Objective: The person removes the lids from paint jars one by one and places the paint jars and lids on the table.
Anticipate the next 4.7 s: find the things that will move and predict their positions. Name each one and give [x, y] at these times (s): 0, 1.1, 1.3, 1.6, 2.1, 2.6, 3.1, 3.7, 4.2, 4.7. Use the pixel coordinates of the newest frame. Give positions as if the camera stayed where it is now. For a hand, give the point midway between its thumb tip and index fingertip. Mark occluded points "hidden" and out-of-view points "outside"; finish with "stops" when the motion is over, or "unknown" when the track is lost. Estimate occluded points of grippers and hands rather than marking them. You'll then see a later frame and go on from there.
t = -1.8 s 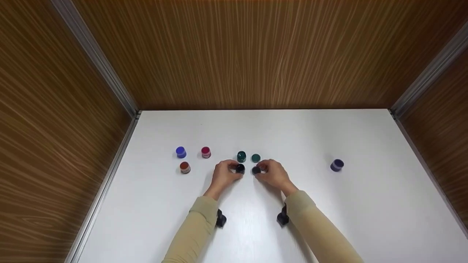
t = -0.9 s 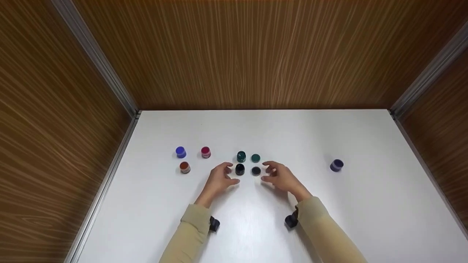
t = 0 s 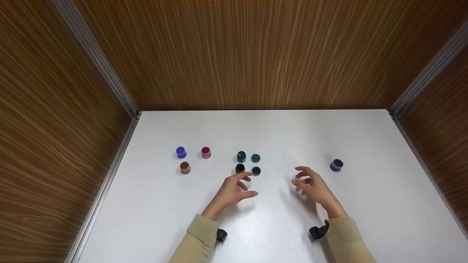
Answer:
purple paint jar: [336, 167] [336, 167] [335, 165] [335, 165] [331, 167] [319, 167] [300, 171] [281, 176] [276, 178] [275, 176]
purple jar lid: [338, 163] [338, 163] [337, 162] [338, 163] [335, 164] [324, 165] [305, 168] [285, 174] [280, 176] [279, 174]
left hand: [258, 182] [275, 187] [277, 188] [277, 188] [274, 188] [271, 185] [271, 183] [278, 179] stops
right hand: [298, 173] [344, 162] [343, 161] [340, 161] [337, 162] [327, 163] [308, 168] [289, 173] [284, 175] [284, 172]

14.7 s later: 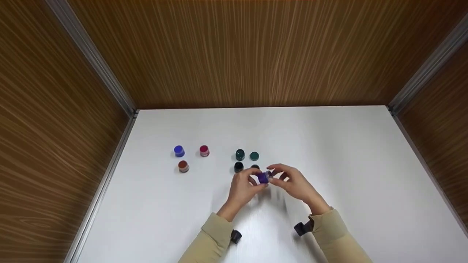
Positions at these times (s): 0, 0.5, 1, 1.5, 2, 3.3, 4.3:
purple paint jar: [263, 178] [263, 179] [262, 181] [257, 179] [252, 178] [271, 157] [276, 155]
purple jar lid: [268, 176] [269, 178] [268, 180] [271, 179] [277, 178] [300, 162] [297, 158]
left hand: [268, 178] [268, 179] [267, 181] [261, 179] [257, 178] [276, 157] [280, 156]
right hand: [272, 172] [272, 175] [273, 178] [274, 177] [279, 177] [302, 161] [299, 157]

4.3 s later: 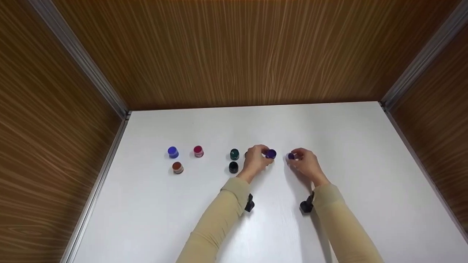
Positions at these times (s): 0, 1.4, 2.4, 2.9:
left hand: [275, 154] [272, 150] [270, 149] [252, 155]
right hand: [294, 155] [290, 153] [291, 154] [282, 161]

